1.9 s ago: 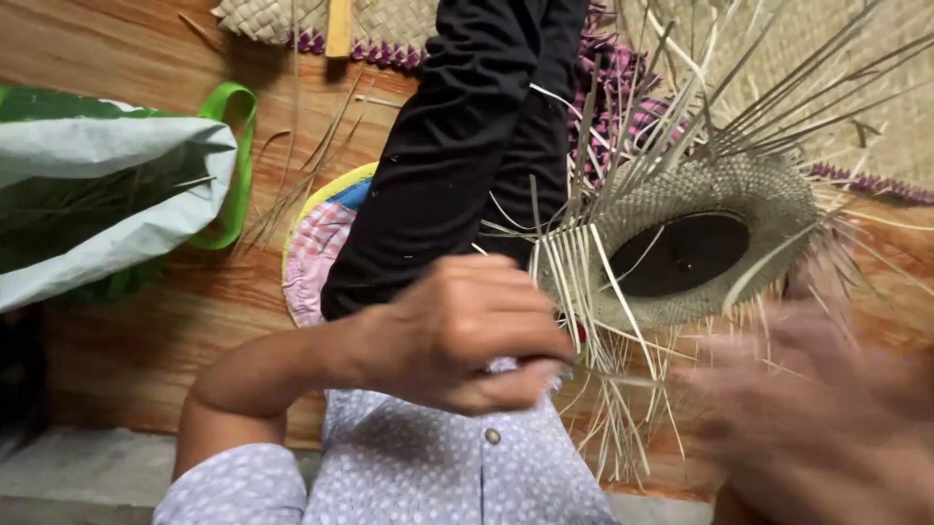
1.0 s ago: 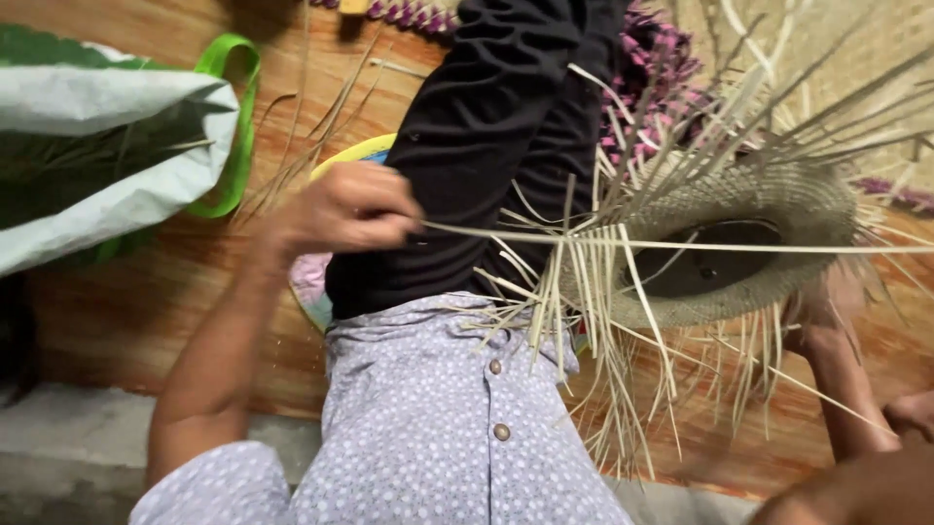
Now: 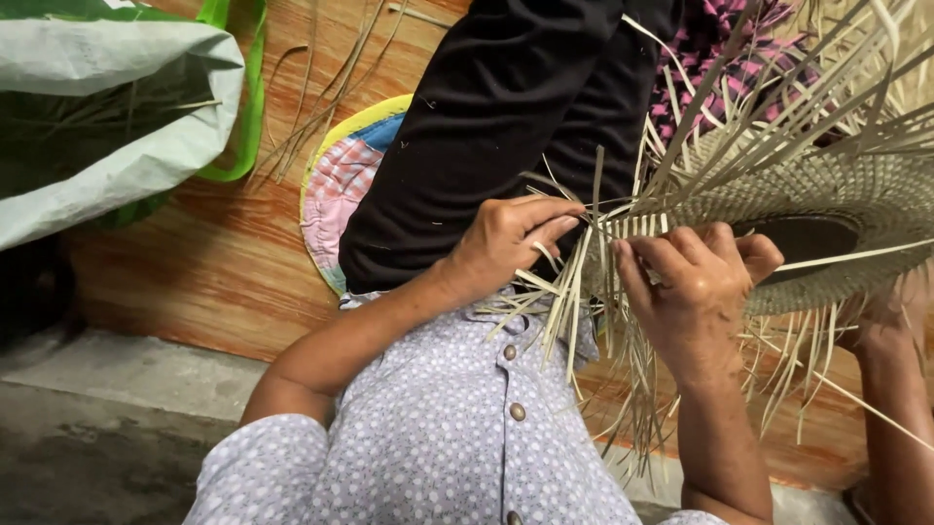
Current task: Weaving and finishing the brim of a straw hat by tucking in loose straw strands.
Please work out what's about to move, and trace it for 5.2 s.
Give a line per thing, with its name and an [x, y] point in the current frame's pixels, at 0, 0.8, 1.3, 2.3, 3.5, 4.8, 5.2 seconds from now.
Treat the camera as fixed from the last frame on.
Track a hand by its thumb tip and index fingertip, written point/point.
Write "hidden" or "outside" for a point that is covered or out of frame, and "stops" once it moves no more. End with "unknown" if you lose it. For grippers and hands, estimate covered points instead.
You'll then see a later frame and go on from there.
woven straw hat: [773, 222] [786, 229] [780, 217] [783, 220] [781, 218] [782, 214] [792, 214]
long straw strand: [795, 265] [808, 208] [808, 198] [810, 192] [802, 195] [800, 186] [816, 184]
left hand: [569, 230]/[579, 211] [593, 221]/[592, 219] [582, 222]/[594, 216] [596, 223]/[599, 215] [610, 209]/[614, 212] [625, 209]/[623, 206] [634, 213]/[628, 208]
right hand: [621, 237]/[632, 248] [617, 234]/[607, 227] [595, 228]/[591, 225] [618, 219]/[613, 213] [623, 229]/[622, 223] [629, 198]/[633, 200] [641, 189]/[659, 178]

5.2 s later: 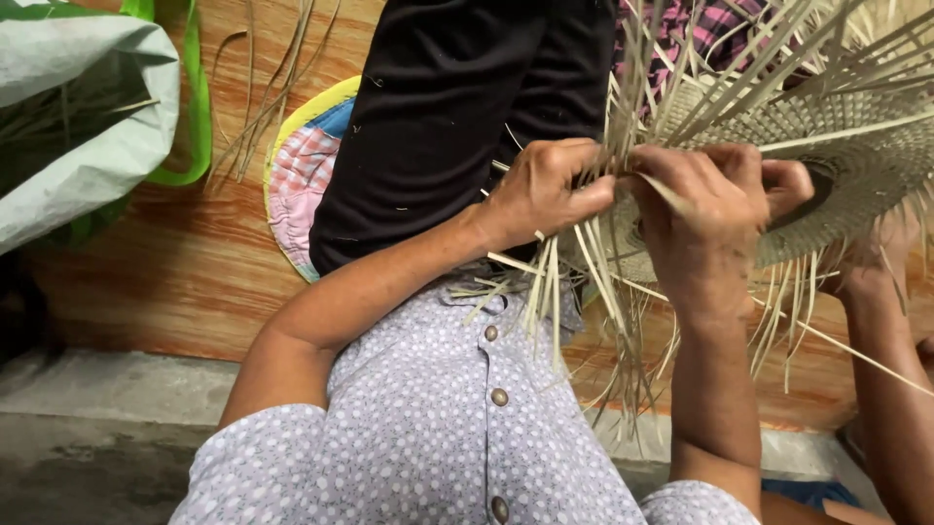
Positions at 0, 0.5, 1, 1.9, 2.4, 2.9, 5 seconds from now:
woven straw hat: [779, 178] [781, 175] [779, 175] [778, 192] [748, 200] [736, 202] [744, 203]
left hand: [615, 186]/[608, 180] [625, 184]/[611, 180] [624, 173]/[609, 184] [636, 186]/[614, 196] [627, 182]/[618, 184] [617, 179]/[609, 180] [575, 350]/[580, 356]
right hand: [621, 159]/[639, 147] [633, 149]/[634, 153] [633, 173]/[633, 177] [630, 213]/[638, 214] [638, 319]/[628, 318] [610, 320]/[605, 321] [674, 321]/[643, 322]

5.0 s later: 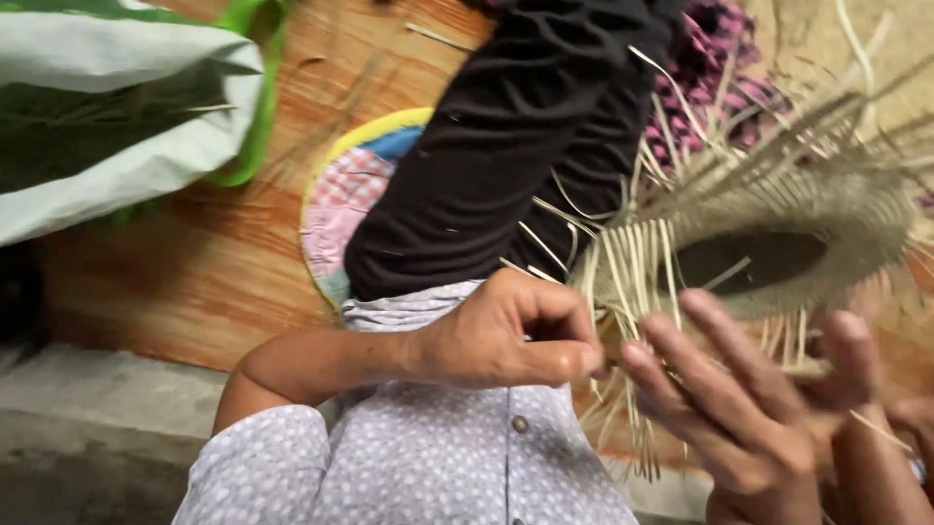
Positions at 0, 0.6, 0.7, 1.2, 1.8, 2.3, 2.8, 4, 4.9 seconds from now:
woven straw hat: [747, 245] [747, 245] [747, 245] [747, 245] [708, 238] [717, 232] [725, 232] [727, 232] [736, 231]
long straw strand: [715, 369] [722, 336] [721, 324] [740, 218] hidden hidden hidden hidden hidden
left hand: [581, 363]/[584, 369] [510, 361]/[492, 363] [490, 348]/[476, 349] [548, 215]/[522, 232] [538, 240]/[555, 224] [572, 239]/[582, 225] [568, 231]/[578, 219] [575, 233]/[577, 226] [585, 230]/[591, 224]

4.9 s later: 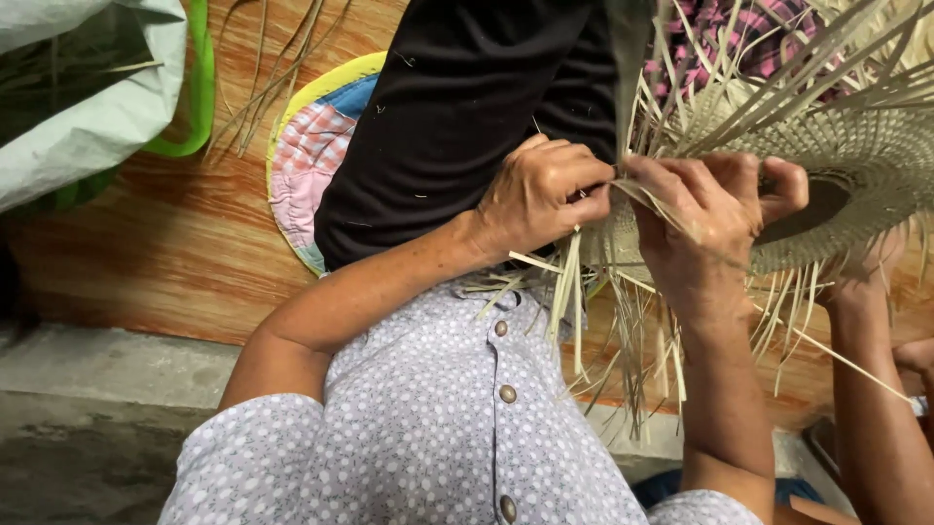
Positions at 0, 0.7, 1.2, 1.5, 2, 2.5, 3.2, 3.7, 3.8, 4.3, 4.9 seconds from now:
woven straw hat: [785, 190] [788, 188] [788, 190] [792, 189] [792, 198] [782, 198] [771, 195] [757, 197] [747, 192] [742, 188] [737, 175]
left hand: [602, 192]/[609, 184] [613, 188]/[610, 178] [621, 187]/[628, 180] [626, 191]/[614, 181] [635, 186]/[620, 194] [633, 177]/[618, 184] [633, 183]/[614, 171] [641, 169]/[587, 186] [630, 171]/[581, 172] [537, 247]/[551, 229] [543, 228]/[558, 229]
right hand: [629, 176]/[622, 162] [641, 154]/[636, 152] [624, 179]/[631, 177] [642, 156]/[661, 151] [647, 212]/[645, 213] [626, 323]/[624, 320] [688, 397]/[688, 376] [561, 336]/[549, 277] [568, 342]/[558, 298] [594, 274]/[600, 269] [586, 235]/[588, 240]

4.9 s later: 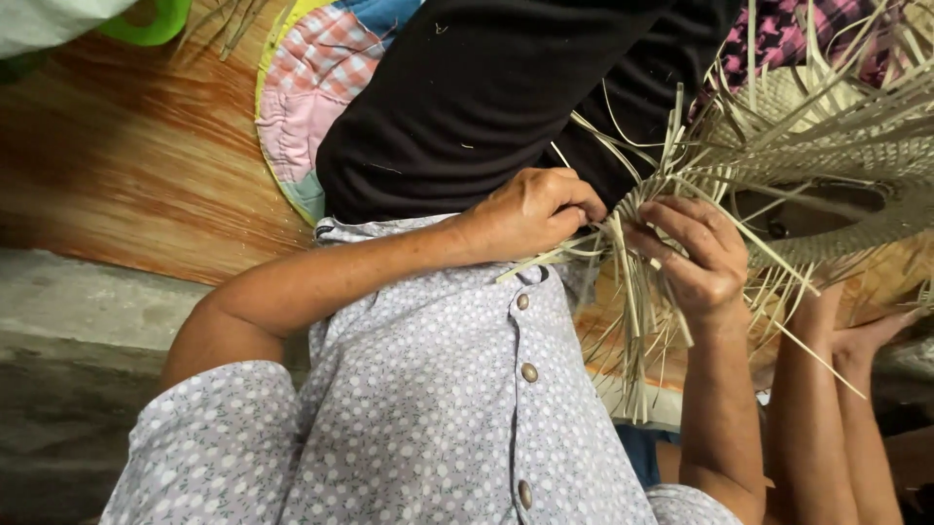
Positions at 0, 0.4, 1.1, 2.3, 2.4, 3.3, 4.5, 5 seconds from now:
woven straw hat: [800, 190] [789, 189] [797, 175] [803, 180] [806, 179] [812, 170] [815, 193] [811, 193]
left hand: [581, 216]/[597, 219] [594, 224]/[607, 212] [610, 188]/[601, 199] [608, 197]/[611, 192] [605, 196]/[606, 193] [593, 178]/[603, 179] [619, 213]/[616, 199] [609, 211]/[618, 202]
right hand: [630, 231]/[628, 235] [633, 230]/[629, 226] [637, 209]/[641, 207] [632, 191]/[638, 187] [627, 190]/[631, 187] [631, 190]/[640, 190] [655, 191]/[650, 170] [650, 202]/[645, 173]

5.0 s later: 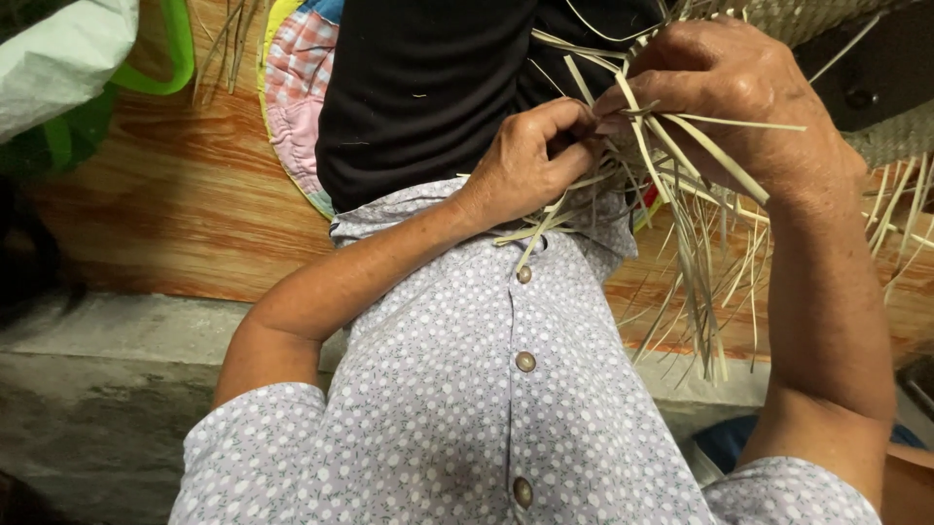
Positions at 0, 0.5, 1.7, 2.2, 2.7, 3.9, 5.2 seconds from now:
woven straw hat: [832, 64] [822, 66] [813, 65] [807, 55] [806, 49] [813, 81] [766, 43]
left hand: [591, 156]/[599, 144] [603, 149]/[588, 144] [590, 129]/[586, 139] [576, 133]/[576, 123] [583, 144]/[585, 138] [605, 156]/[599, 137] [584, 126]/[577, 123]
right hand: [634, 134]/[616, 103] [642, 119]/[624, 95] [622, 129]/[621, 99] [624, 170]/[657, 167] [615, 136]/[651, 134] [559, 219]/[555, 185] [596, 131]/[594, 106]

